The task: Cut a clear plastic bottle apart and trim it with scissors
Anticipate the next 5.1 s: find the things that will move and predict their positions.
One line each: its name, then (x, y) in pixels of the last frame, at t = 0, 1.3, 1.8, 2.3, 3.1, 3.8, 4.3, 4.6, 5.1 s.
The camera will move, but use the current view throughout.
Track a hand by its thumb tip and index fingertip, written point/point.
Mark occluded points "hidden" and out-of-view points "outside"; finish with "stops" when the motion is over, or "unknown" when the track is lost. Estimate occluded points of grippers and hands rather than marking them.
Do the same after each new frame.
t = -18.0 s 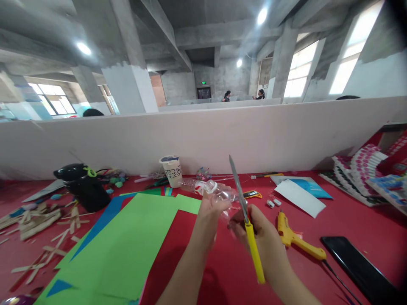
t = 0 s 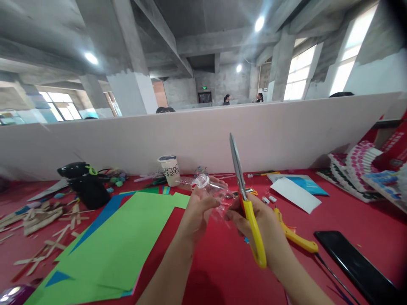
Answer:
scissors with yellow and red handles: (245, 198) (249, 237) (247, 287) (249, 297) (236, 298) (235, 295) (239, 296) (237, 298) (239, 300)
cut-off clear plastic bottle top: (212, 197) (206, 226) (196, 233) (187, 235) (196, 238) stops
left hand: (221, 203)/(219, 182) (210, 219)/(209, 213) (197, 225)/(198, 222) (184, 225)/(189, 224) (195, 231)/(196, 229) stops
right hand: (231, 212)/(234, 214) (232, 250)/(250, 277) outside outside/(247, 302) outside outside outside outside outside

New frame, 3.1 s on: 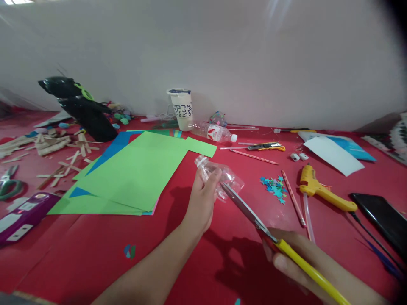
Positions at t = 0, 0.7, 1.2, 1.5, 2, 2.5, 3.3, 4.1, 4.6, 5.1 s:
left hand: (219, 169)/(218, 169) (219, 171)/(217, 166) (222, 173)/(217, 167) (219, 171)/(217, 166) (220, 171)/(217, 167) (223, 175)/(219, 170) (225, 176)/(226, 172) (227, 179)/(226, 173) (227, 180)/(224, 169) (227, 183)/(223, 171)
right hand: (272, 255)/(285, 267) (267, 249)/(283, 266) (262, 247)/(283, 257) (264, 244)/(280, 259) (263, 247)/(280, 262) (267, 247)/(282, 261) (268, 253)/(281, 270) unknown

